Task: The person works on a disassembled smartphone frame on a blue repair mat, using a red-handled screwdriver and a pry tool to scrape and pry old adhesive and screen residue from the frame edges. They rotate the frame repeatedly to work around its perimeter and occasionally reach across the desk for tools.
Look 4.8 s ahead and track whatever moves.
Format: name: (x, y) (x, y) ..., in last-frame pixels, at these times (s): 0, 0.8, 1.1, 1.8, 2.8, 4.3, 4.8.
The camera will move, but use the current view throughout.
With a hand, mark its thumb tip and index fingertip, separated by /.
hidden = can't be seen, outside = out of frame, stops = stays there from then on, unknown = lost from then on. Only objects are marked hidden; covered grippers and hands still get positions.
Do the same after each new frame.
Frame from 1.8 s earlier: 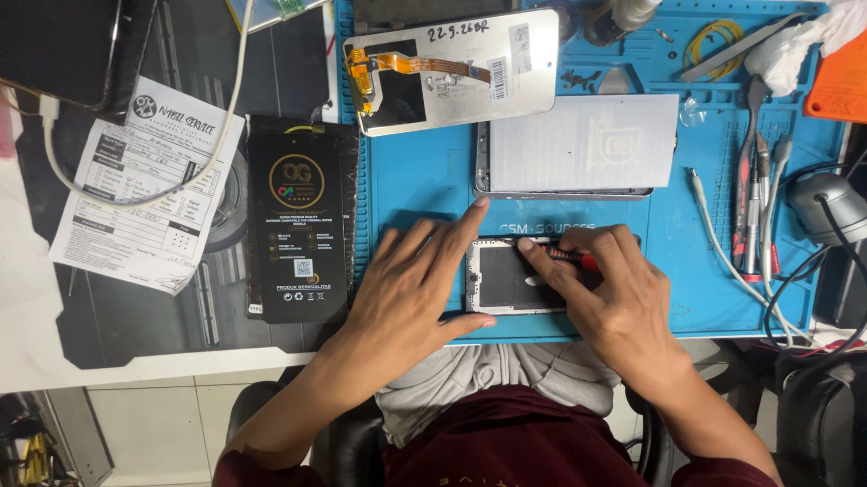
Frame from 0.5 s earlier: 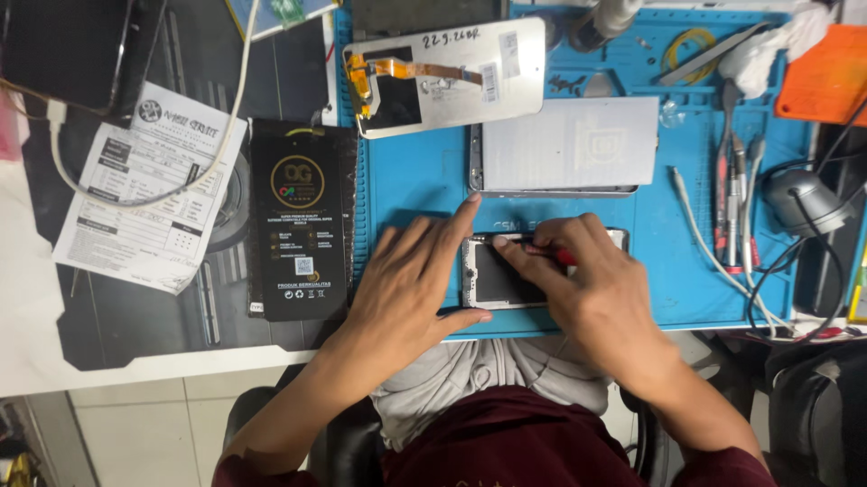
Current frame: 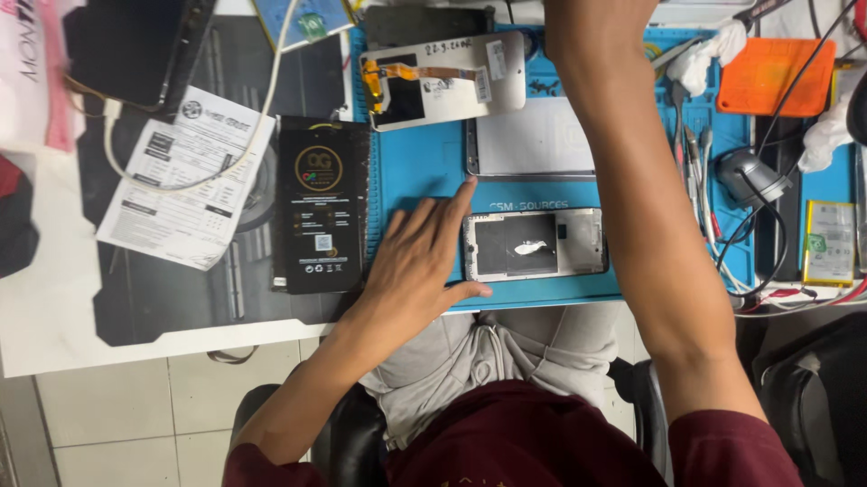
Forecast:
red and black screwdriver: (557, 230) (561, 232) (563, 241) (562, 243) (563, 244) (543, 233) (537, 227)

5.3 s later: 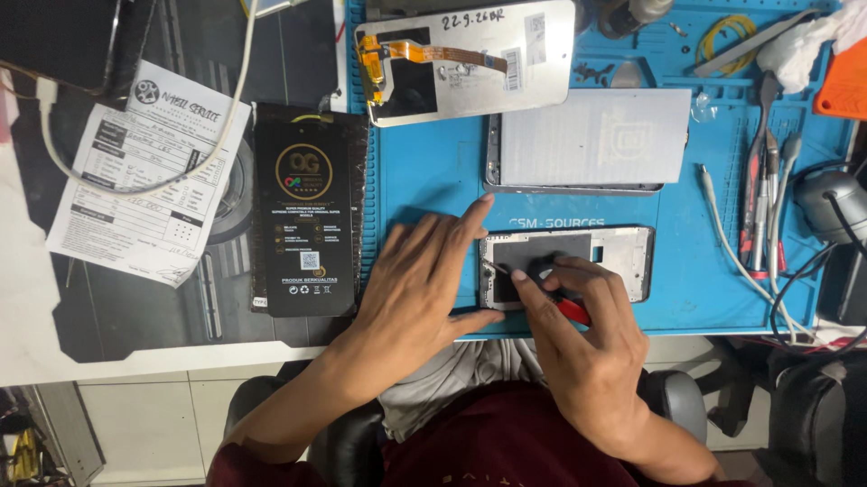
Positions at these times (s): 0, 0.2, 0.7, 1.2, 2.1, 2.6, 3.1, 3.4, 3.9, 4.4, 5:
red and black screwdriver: (566, 307) (565, 304) (560, 308) (539, 325) (524, 329) hidden hidden hidden hidden hidden hidden
left hand: (497, 323)/(478, 195) (496, 322)/(481, 198) (493, 320)/(491, 225) (489, 319)/(490, 229) (485, 312)/(490, 228) (491, 314)/(486, 214) stops
right hand: (532, 301)/(519, 266) (531, 299)/(515, 263) (533, 299)/(511, 260) (525, 323)/(499, 266) (515, 324)/(493, 265) (508, 317)/(492, 267) (500, 308)/(490, 265) (499, 296)/(497, 260) (501, 304)/(495, 263) (507, 303)/(497, 259) (515, 299)/(496, 259)

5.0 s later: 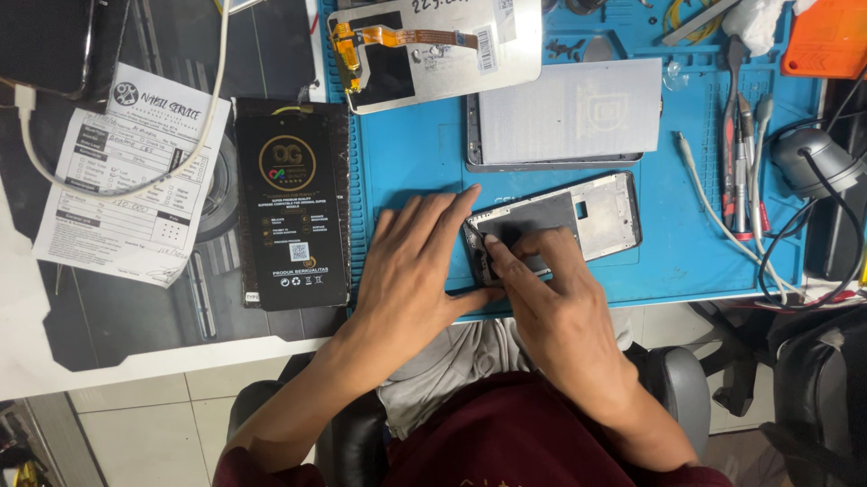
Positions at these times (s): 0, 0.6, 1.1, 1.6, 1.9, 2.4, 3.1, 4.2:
right hand: (508, 277)/(485, 237) (510, 284)/(486, 236) (509, 286)/(484, 238) (500, 286)/(487, 239) (507, 295)/(484, 244) (497, 281)/(489, 239) (491, 282)/(485, 243) (501, 278)/(496, 236)

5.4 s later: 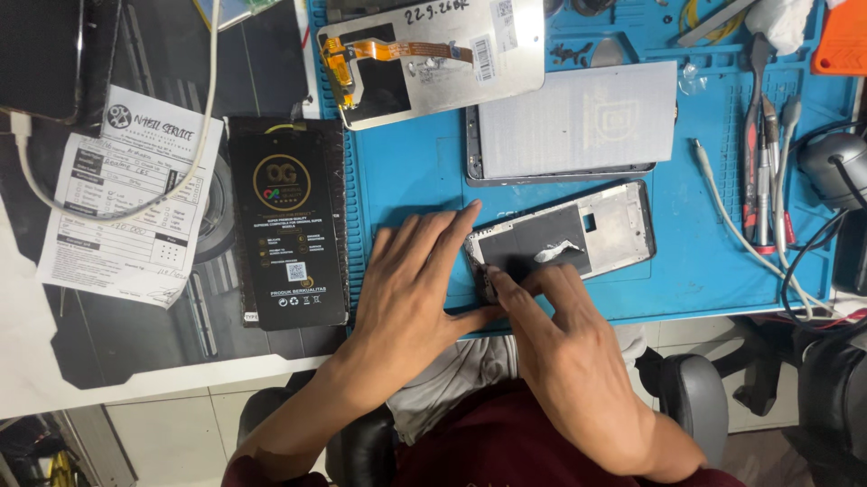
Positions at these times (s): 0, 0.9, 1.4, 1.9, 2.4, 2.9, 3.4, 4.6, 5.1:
red and black screwdriver: hidden hidden hidden hidden (627, 293) (647, 336) (602, 242) (542, 215) (548, 213)
left hand: (496, 314)/(468, 204) (498, 320)/(470, 206) (494, 320)/(471, 204) (494, 317)/(470, 204) (502, 310)/(476, 201) (499, 309)/(488, 208) (499, 306)/(485, 208) (498, 307)/(484, 214) (496, 307)/(477, 234)
right hand: (517, 321)/(491, 265) (515, 312)/(493, 248) (509, 311)/(488, 255) (501, 303)/(486, 254) (644, 276)/(619, 258) (678, 322)/(648, 280) (557, 266)/(540, 254) (499, 245)/(500, 235) (500, 236)/(507, 233)

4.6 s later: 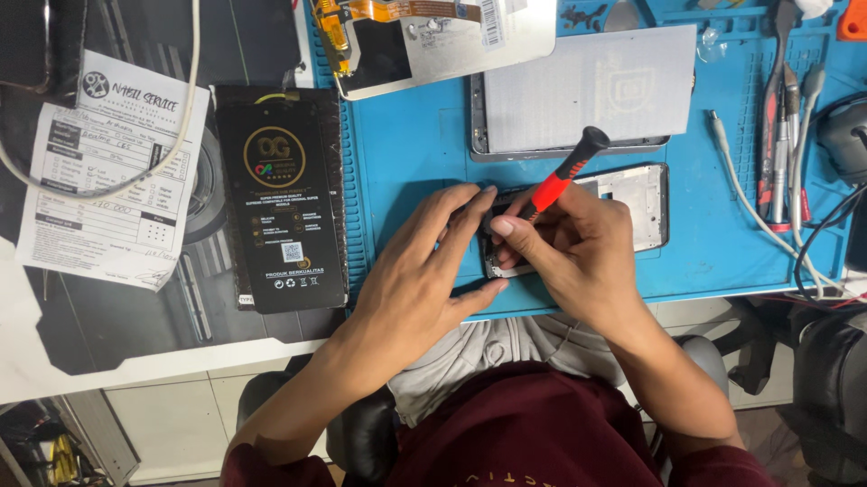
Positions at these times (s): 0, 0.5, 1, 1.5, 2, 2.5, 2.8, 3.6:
red and black screwdriver: (549, 192) (555, 189) (547, 188) (532, 194) (525, 209) (522, 216) (525, 217) (527, 205)
left hand: (502, 287)/(488, 190) (500, 287)/(481, 212) (477, 269)/(481, 220) (478, 254)/(487, 221) stops
right hand: (503, 223)/(504, 213) (505, 214)/(512, 211) (500, 213)/(507, 208) (493, 227)/(496, 216) (488, 246)/(500, 238) (485, 250)/(497, 241) (487, 251)/(501, 243) (490, 239)/(497, 228)

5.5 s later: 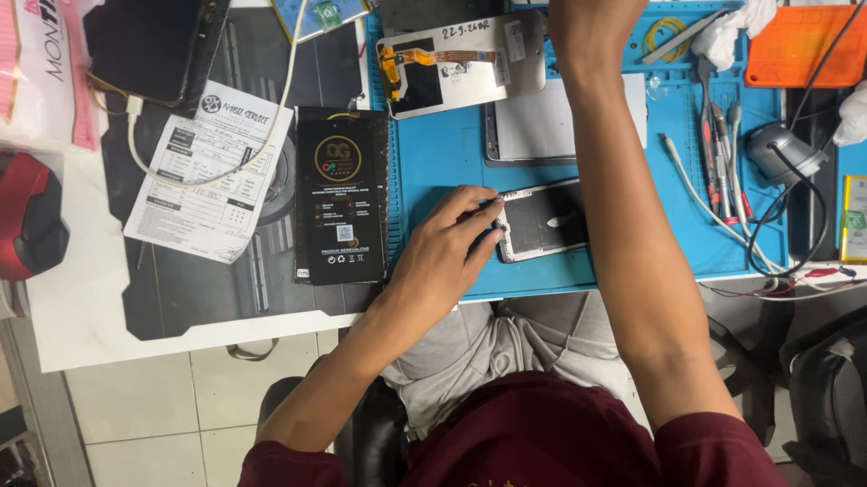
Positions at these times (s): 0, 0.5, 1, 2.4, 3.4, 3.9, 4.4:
disassembled smartphone frame: (561, 218) (564, 218) (577, 219) (585, 218) stops
red and black screwdriver: hidden hidden (782, 37) (689, 274) (689, 275) (688, 274) (668, 278)
left hand: (500, 237)/(502, 202) (509, 250)/(504, 193) (509, 249)/(522, 197) (500, 253)/(509, 207) stops

